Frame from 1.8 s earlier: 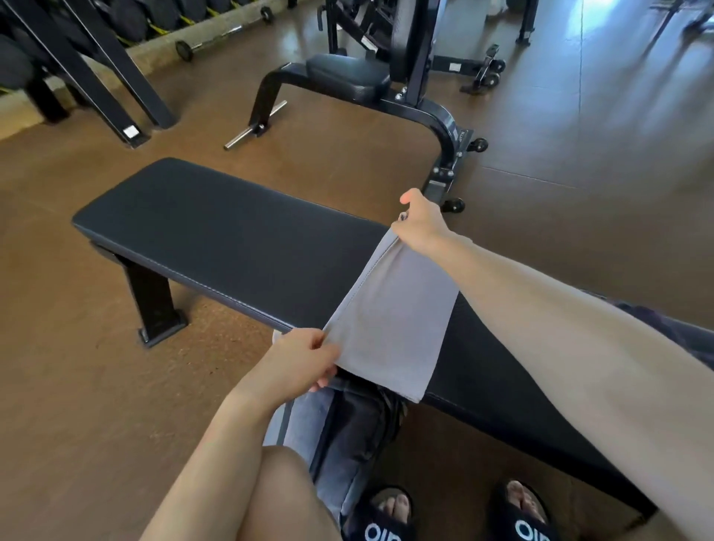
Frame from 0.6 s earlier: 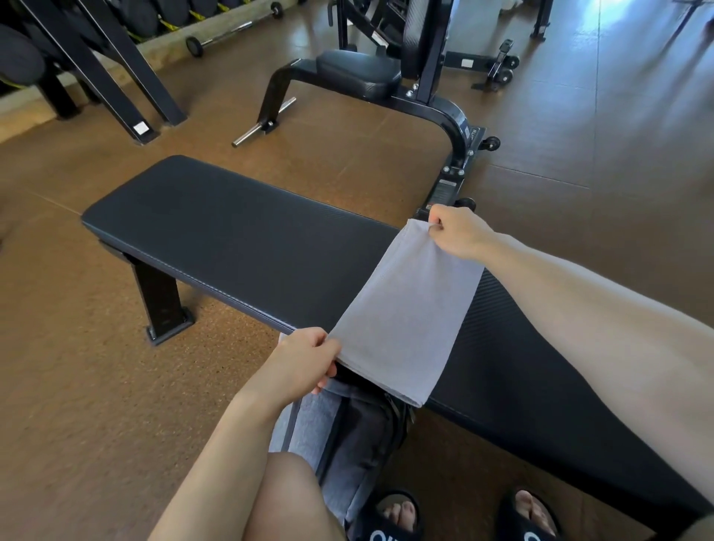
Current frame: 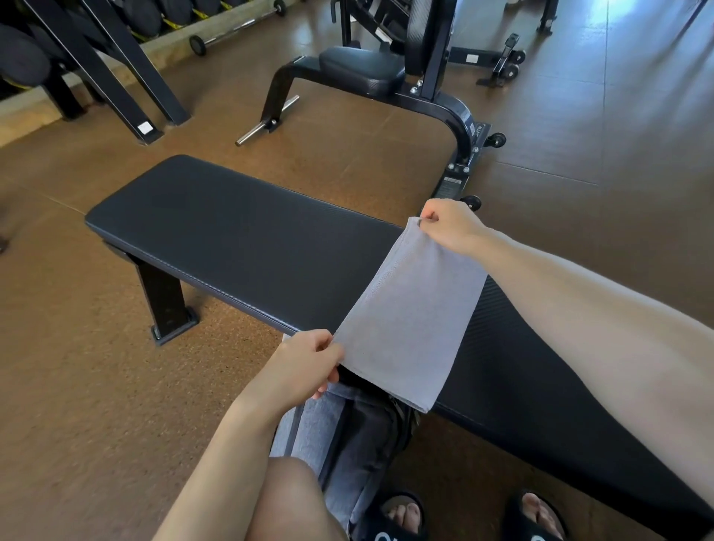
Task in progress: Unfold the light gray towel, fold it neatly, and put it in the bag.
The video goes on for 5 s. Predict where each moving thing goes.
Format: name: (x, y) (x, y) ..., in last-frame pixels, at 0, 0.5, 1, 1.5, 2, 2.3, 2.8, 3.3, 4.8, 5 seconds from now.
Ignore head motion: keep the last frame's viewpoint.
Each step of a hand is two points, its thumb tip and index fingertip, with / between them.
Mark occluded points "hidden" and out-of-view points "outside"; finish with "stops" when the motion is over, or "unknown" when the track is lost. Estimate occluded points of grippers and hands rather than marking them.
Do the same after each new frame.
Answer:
light gray towel: (414, 313) (412, 315) (406, 317) (419, 305) (448, 323) (453, 329) (457, 315) (450, 309) (449, 304) (450, 303)
left hand: (334, 351)/(328, 366) (327, 343)/(325, 361) (328, 336)/(319, 356) (337, 343)/(329, 374) (391, 377)/(377, 376) (386, 390)/(413, 385) (409, 380)/(399, 380) (410, 327)/(387, 350) (419, 371)/(428, 333) (420, 363)/(426, 329)
right hand: (428, 220)/(425, 228) (414, 217)/(423, 225) (412, 234)/(411, 231) (431, 410)/(403, 367) (498, 400)/(477, 387) (497, 401)/(477, 394) (501, 356)/(489, 361) (503, 328)/(489, 323) (494, 376)/(482, 334) (497, 354)/(489, 339)

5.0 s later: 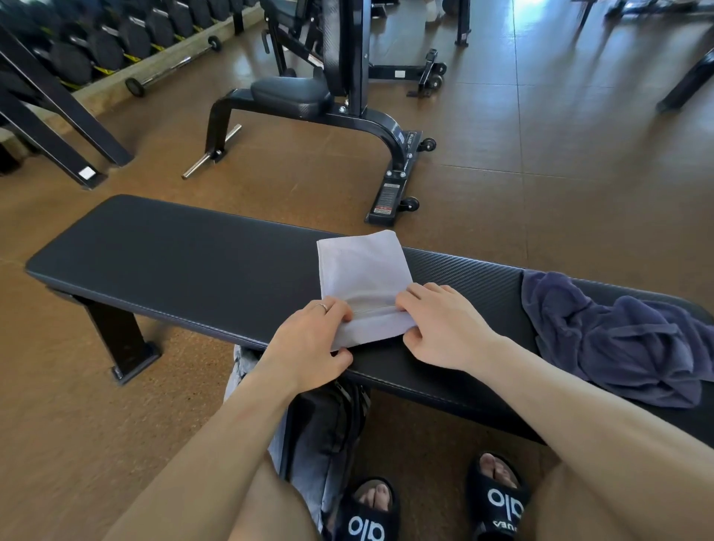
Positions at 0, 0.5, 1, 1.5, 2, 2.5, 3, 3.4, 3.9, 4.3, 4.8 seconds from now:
light gray towel: (366, 289) (366, 292) (367, 293) (368, 289) (369, 297) (372, 316) (373, 315) (370, 343) (342, 361) (318, 381) (322, 334)
gray backpack: (310, 435) (310, 435) (310, 435) (310, 435) (310, 435) (310, 435) (310, 435) (310, 435) (310, 435) (310, 435) (300, 416)
left hand: (347, 345)/(350, 315) (338, 319)/(333, 325) (336, 302)/(322, 302) (344, 322)/(349, 309) (338, 329)/(336, 313) (326, 298)/(323, 300) (333, 290)/(336, 298) (344, 326)/(328, 336) (313, 347)/(302, 339) (291, 359)/(289, 332) (262, 398)/(279, 369)
right hand: (409, 325)/(403, 314) (414, 290)/(413, 295) (412, 289)/(418, 291) (413, 327)/(404, 305) (407, 313)/(399, 298) (415, 291)/(408, 294) (413, 294)/(416, 303) (406, 312)/(414, 322) (381, 339)/(371, 322) (303, 389)/(314, 368) (318, 326)/(343, 332)

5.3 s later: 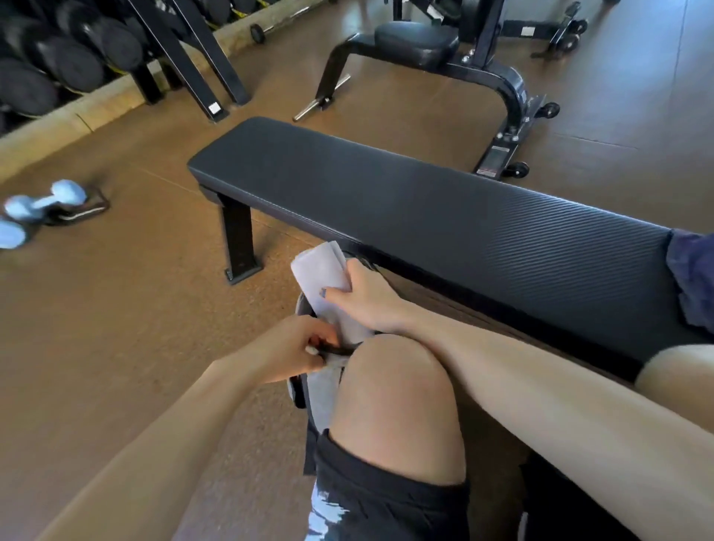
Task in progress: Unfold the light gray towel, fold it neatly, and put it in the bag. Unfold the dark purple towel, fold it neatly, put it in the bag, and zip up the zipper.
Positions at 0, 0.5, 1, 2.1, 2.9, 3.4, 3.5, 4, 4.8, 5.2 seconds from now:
dark purple towel: (696, 277) (696, 277) (696, 277) (663, 279) (632, 253) (631, 247) (653, 255) (576, 220) (543, 231) (557, 233)
gray backpack: (327, 374) (349, 321) (379, 335) (482, 302) stops
left hand: (320, 363)/(331, 359) (334, 346)/(338, 342) (354, 313)/(362, 304) (601, 254)/(620, 205) (497, 195)/(493, 176) (525, 220)/(512, 167) (583, 242)/(584, 175) (528, 164)/(540, 176) (434, 148)/(394, 157) (531, 302)/(530, 272)
right hand: (326, 290)/(345, 284) (350, 339)/(350, 326) (386, 289)/(380, 294) (642, 232)/(628, 219) (625, 211)/(624, 203) (659, 203)/(649, 190) (622, 210)/(612, 192) (572, 246)/(566, 205) (705, 205)/outside (588, 310)/(577, 288)

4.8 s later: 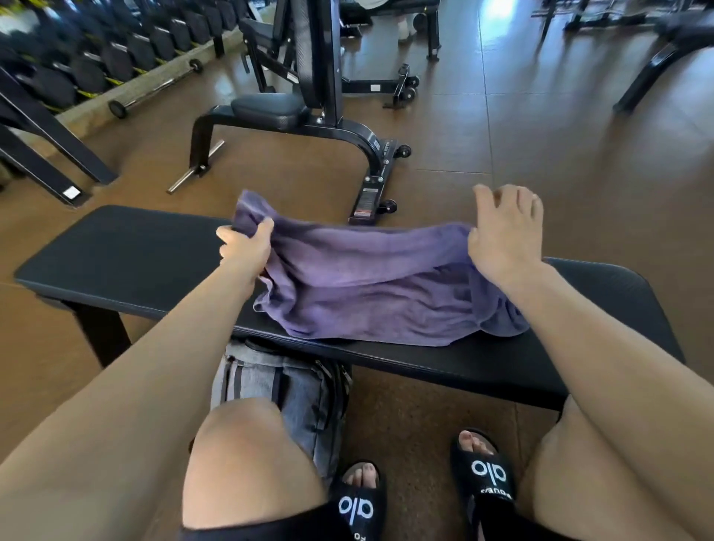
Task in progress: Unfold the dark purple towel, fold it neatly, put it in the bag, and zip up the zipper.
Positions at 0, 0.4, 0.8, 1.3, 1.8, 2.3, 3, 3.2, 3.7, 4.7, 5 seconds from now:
dark purple towel: (377, 279) (385, 281) (389, 290) (383, 291) (397, 295) (400, 297) (401, 304) (403, 304) (409, 304) (400, 303) (402, 302)
left hand: (271, 221)/(241, 232) (384, 345)/(381, 315) (365, 337)/(353, 337) (485, 355)/(478, 338) (492, 332)/(475, 327) (511, 356)/(507, 359) (438, 244)/(444, 241) (435, 248)/(437, 248) (485, 268)/(490, 240) (526, 405)/(536, 392) (482, 372)/(504, 341)
right hand: (484, 234)/(486, 195) (430, 339)/(421, 320) (450, 331)/(443, 328) (508, 290)/(509, 278) (551, 270)/(554, 265) (547, 255)/(534, 238) (551, 265)/(534, 244) (546, 267)/(537, 245) (547, 273)/(551, 245) (582, 369)/(572, 308) (555, 331)/(548, 276)

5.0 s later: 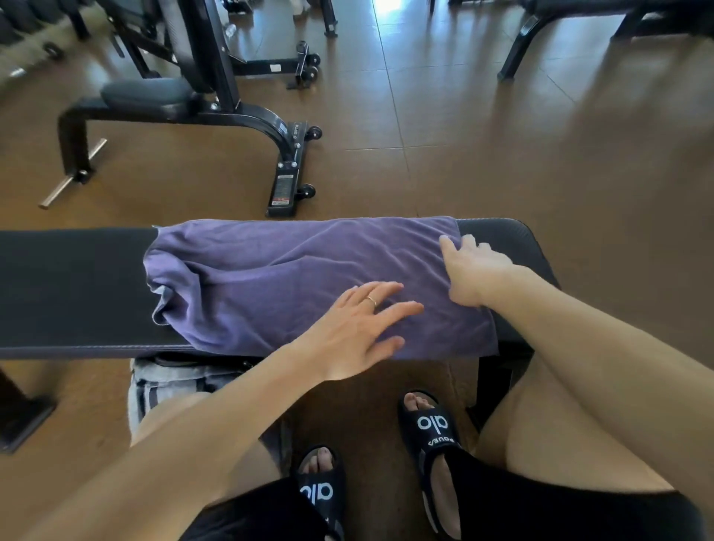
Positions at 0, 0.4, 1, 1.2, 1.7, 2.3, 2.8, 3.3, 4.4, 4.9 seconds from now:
dark purple towel: (316, 286) (323, 277) (314, 279) (300, 285) (274, 305) (249, 304) (258, 300) (295, 292) (292, 289) (300, 284)
left hand: (398, 337)/(414, 304) (198, 293)/(177, 276) (93, 337)/(87, 326) (79, 341)/(68, 338) (79, 346)/(64, 343) (90, 351)/(66, 338) (153, 283)/(136, 257) (164, 286)/(138, 272) (424, 322)/(409, 271) (451, 350)/(467, 304)
right hand: (457, 285)/(446, 236) (285, 326)/(268, 288) (232, 300)/(227, 275) (194, 274)/(190, 251) (159, 245)/(158, 235) (184, 210)/(168, 209) (160, 219)/(167, 223) (181, 226)/(185, 212) (404, 230)/(401, 211) (437, 222)/(441, 206)

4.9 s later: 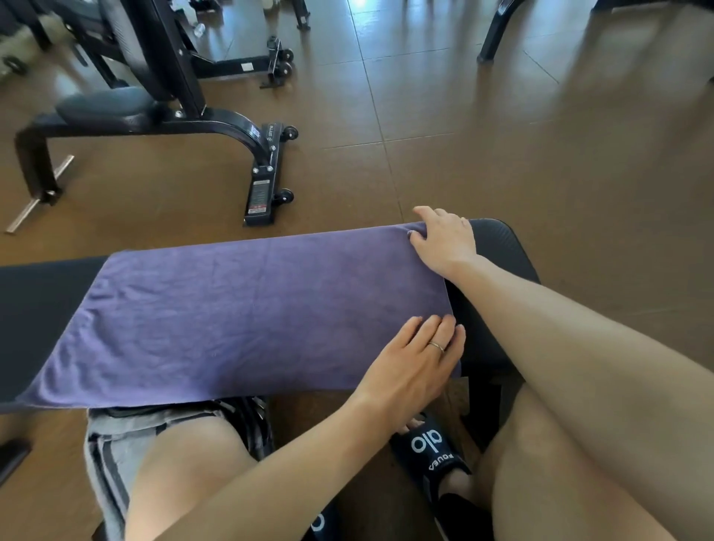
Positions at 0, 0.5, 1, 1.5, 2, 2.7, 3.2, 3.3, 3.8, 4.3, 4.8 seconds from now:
dark purple towel: (262, 315) (267, 317) (275, 322) (222, 303) (221, 326) (220, 329) (197, 314) (189, 306) (148, 264) (187, 254) (195, 244)
left hand: (435, 372)/(449, 321) (461, 375)/(453, 357) (452, 330)/(452, 342) (78, 321)/(81, 339) (60, 381)/(62, 384) (63, 390)/(59, 394) (33, 378)/(25, 385) (16, 370)/(11, 378) outside outside outside
right hand: (414, 229)/(418, 210) (437, 225)/(436, 204) (462, 199)/(459, 185) (205, 185)/(197, 161) (157, 232)/(147, 242) (151, 250)/(142, 249) (154, 209)/(157, 207) (168, 195)/(170, 194) (249, 125)/(248, 114) (315, 109)/(322, 103) (321, 93)/(323, 72)

